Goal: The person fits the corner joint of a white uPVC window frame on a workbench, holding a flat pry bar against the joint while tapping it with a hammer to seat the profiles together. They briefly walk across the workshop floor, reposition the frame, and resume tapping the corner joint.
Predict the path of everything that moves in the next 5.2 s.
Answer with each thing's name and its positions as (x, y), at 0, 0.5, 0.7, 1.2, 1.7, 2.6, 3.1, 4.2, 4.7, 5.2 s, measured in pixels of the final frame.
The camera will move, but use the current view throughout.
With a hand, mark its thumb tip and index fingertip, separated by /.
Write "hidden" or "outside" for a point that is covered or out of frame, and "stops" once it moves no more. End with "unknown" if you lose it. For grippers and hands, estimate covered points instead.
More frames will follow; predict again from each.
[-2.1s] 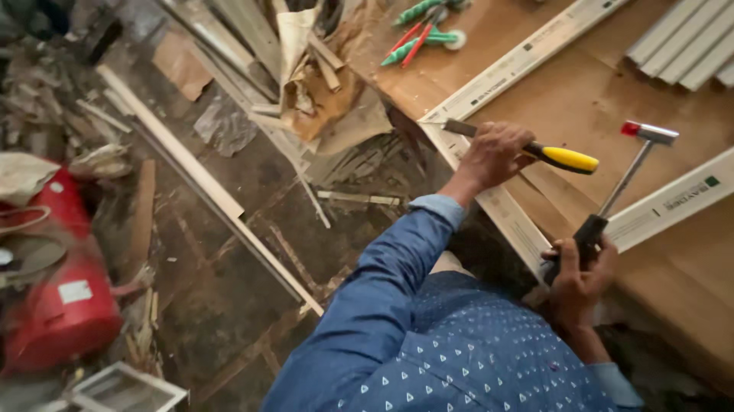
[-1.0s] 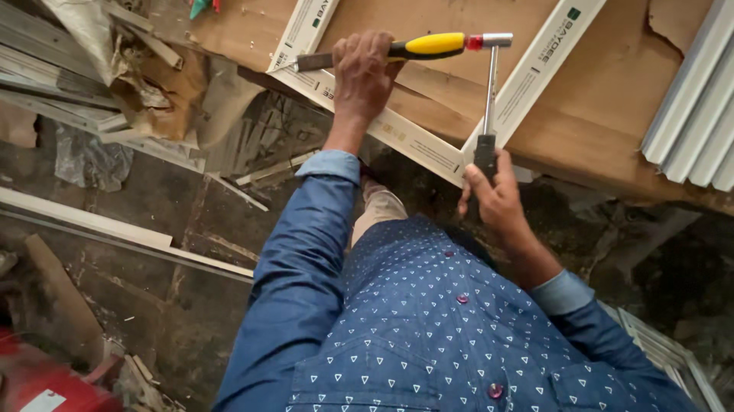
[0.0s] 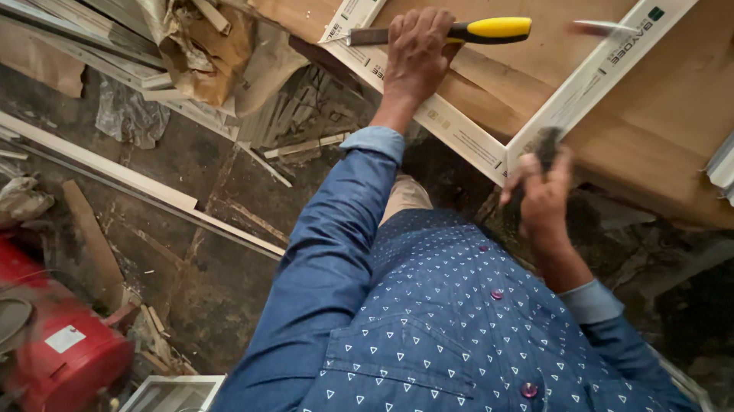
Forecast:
chisel with yellow and black handle: (445, 32) (446, 30) (447, 31) (443, 30) (442, 30) (434, 30) (433, 31) (427, 25) (423, 22) (424, 17)
red-tipped hammer with black grip: (560, 120) (541, 116) (608, 116) (536, 117) (566, 112) (532, 116) (566, 116) (593, 111) (546, 89) (598, 105)
left hand: (457, 42)/(448, 19) (459, 44)/(450, 16) (454, 42)/(450, 17) (451, 39)/(447, 15) (451, 42)/(447, 17) (442, 45)/(440, 17) (445, 42)/(439, 18) (443, 35)/(433, 15) (439, 30)/(425, 12) (444, 24)/(426, 8)
right hand: (526, 161)/(535, 147) (525, 155)/(534, 141) (558, 146)/(567, 137) (526, 156)/(533, 147) (540, 149)/(546, 136) (524, 155)/(535, 139) (536, 154)/(542, 145) (547, 134)/(549, 131) (506, 132)/(522, 118) (545, 143)/(556, 131)

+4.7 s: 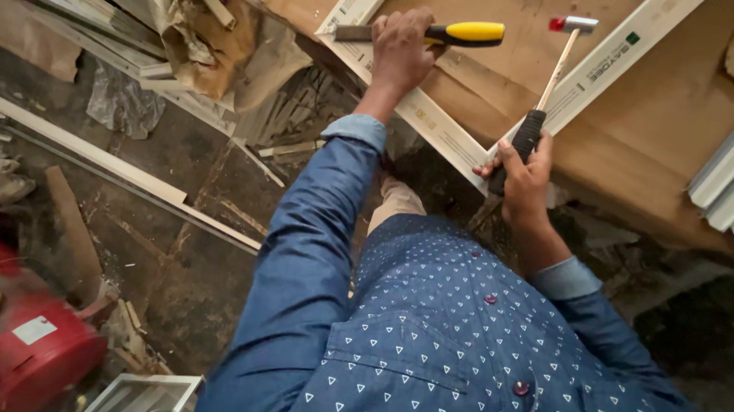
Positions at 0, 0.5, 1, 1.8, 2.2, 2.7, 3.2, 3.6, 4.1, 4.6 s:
chisel with yellow and black handle: (427, 33) (428, 29) (428, 29) (426, 30) (426, 31) (424, 30) (422, 29) (419, 28) (416, 29) (413, 25)
red-tipped hammer with black grip: (541, 105) (589, 123) (511, 127) (519, 116) (505, 117) (538, 115) (587, 120) (538, 115) (531, 108) (557, 118)
left hand: (442, 42)/(430, 24) (447, 37)/(431, 20) (446, 38)/(430, 19) (439, 42)/(430, 20) (432, 41)/(428, 19) (435, 38)/(429, 13) (431, 35)/(424, 16) (431, 33)/(422, 13) (426, 33)/(417, 17) (422, 28)/(416, 15)
right hand: (501, 143)/(517, 132) (538, 156)/(549, 145) (498, 166)/(506, 147) (506, 155)/(517, 145) (492, 159)/(498, 140) (518, 151)/(523, 139) (531, 139)/(539, 136) (502, 150)/(509, 136) (506, 145)/(514, 136) (504, 144)/(517, 129)

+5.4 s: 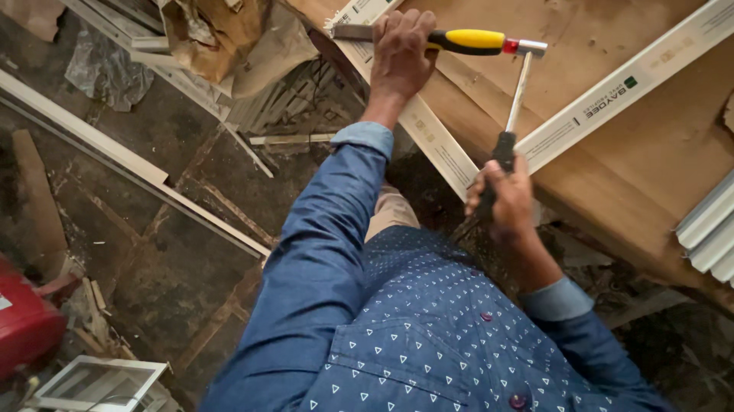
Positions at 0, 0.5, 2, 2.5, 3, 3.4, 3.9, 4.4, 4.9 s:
chisel with yellow and black handle: (424, 38) (422, 38) (419, 39) (417, 40) (417, 36) (420, 34) (431, 52) (380, 28) (329, 3)
red-tipped hammer with black grip: (509, 128) (544, 143) (500, 136) (502, 135) (506, 121) (562, 102) (610, 144) (616, 160) (621, 162)
left hand: (434, 40)/(432, 27) (433, 38)/(428, 27) (425, 39)/(423, 31) (425, 40)/(422, 34) (425, 37)/(422, 23) (429, 37)/(427, 23) (451, 66)/(442, 47) outside (332, 40)/(324, 37)
right hand: (488, 163)/(494, 152) (495, 163)/(509, 148) (474, 168)/(482, 162) (480, 168)/(490, 154) (482, 161)/(493, 148) (508, 139)/(542, 117) (552, 158)/(586, 150) (553, 170)/(594, 167) (557, 173)/(594, 171)

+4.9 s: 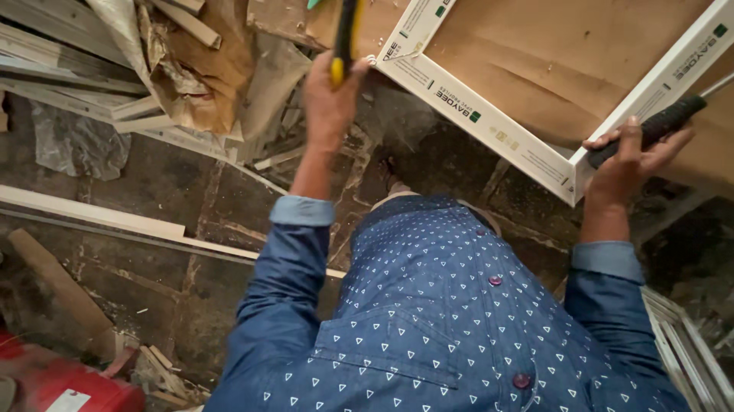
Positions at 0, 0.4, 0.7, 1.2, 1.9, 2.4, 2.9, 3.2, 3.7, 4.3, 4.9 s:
chisel with yellow and black handle: (347, 17) (363, 29) (368, 29) (349, 21) (497, 68) (487, 62) (494, 60) (495, 63) (490, 65) (477, 56) (483, 150)
red-tipped hammer with black grip: (703, 96) (705, 96) (707, 97) (710, 97) (711, 97) (712, 99) (611, 144) (622, 147) (647, 160) (585, 153) (713, 126)
left hand: (363, 58)/(347, 55) (369, 71)/(352, 55) (375, 66)/(360, 56) (359, 61)/(346, 55) (525, 81)/(531, 44) (516, 75)/(516, 40) (523, 71)/(519, 40) (523, 76)/(518, 42) (516, 79)/(511, 49) (511, 68)/(504, 40) (492, 146)/(494, 135)
right hand: (629, 124)/(669, 112) (632, 124)/(672, 111) (634, 124)/(674, 109) (634, 124)/(683, 113) (635, 121)/(678, 108) (641, 123)/(673, 110) (585, 188)/(604, 159) (603, 190)/(620, 161) (615, 196)/(634, 175) (577, 189)/(594, 162) (655, 167)/(675, 150)

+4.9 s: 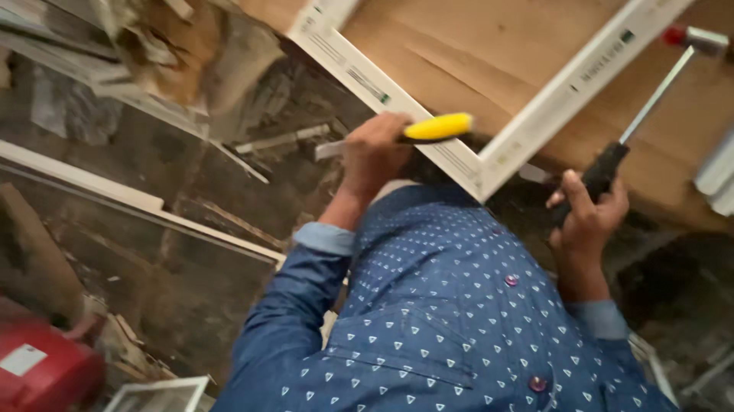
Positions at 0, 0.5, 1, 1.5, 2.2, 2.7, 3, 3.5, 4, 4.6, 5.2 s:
chisel with yellow and black handle: (398, 136) (421, 184) (406, 191) (415, 185) (423, 182) (436, 192) (433, 191) (297, 149) (349, 64) (367, 67) (363, 53)
red-tipped hammer with black grip: (625, 137) (651, 133) (661, 134) (655, 130) (635, 133) outside outside outside (628, 265) (624, 268) (641, 251)
white uPVC window frame: (599, 64) (599, 64) (599, 64) (599, 64) (601, 62) (702, 46) (665, 17) (587, 71) (585, 167) (573, 157) (579, 110)
left hand: (408, 134)/(408, 122) (457, 191)/(430, 189) (430, 177)/(416, 174) (443, 180)/(435, 175) (450, 172)/(442, 169) (469, 184)/(456, 166) (472, 188)/(452, 147) (340, 173)/(337, 128) (360, 115)/(375, 98) (372, 114)/(382, 94) (373, 92)/(379, 66)
right hand: (571, 173)/(592, 160) (606, 173)/(623, 156) (610, 172)/(624, 157) (614, 161)/(620, 158) (594, 161)/(604, 155) (707, 31)/(708, 19) outside outside (684, 255)/(686, 241) (667, 251)/(670, 240) (661, 233)/(664, 223)

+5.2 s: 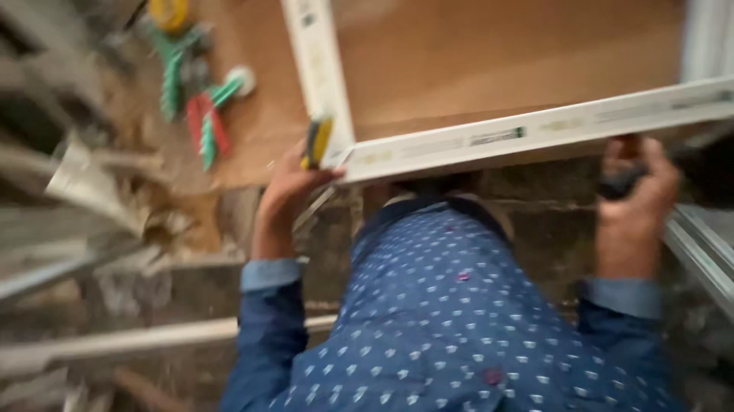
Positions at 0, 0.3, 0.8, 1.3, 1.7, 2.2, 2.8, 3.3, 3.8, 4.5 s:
chisel with yellow and black handle: (314, 151) (278, 139) (412, 79) (391, 58) (380, 46) (382, 37) (374, 40) stops
red-tipped hammer with black grip: (642, 172) (692, 185) (636, 10) outside (539, 0) outside (541, 0) (518, 33) (520, 13) outside
white uPVC window frame: (495, 136) (452, 127) stops
left hand: (339, 175)/(332, 150) (305, 141)/(277, 131) (421, 81)/(427, 42) (408, 54)/(413, 22) (388, 47)/(385, 22) (394, 40)/(382, 15) (393, 36)/(366, 22) (390, 35)/(366, 32) (390, 37)/(365, 36) (393, 40)/(364, 40)
right hand: (650, 149)/(647, 137) (687, 160)/(665, 165) (582, 48)/(601, 34) (519, 48)/(528, 22) (513, 53)/(519, 25) (518, 53)/(522, 24) (521, 51)/(521, 24) (532, 63)/(521, 47) (529, 44)/(522, 37) (529, 40)/(523, 27)

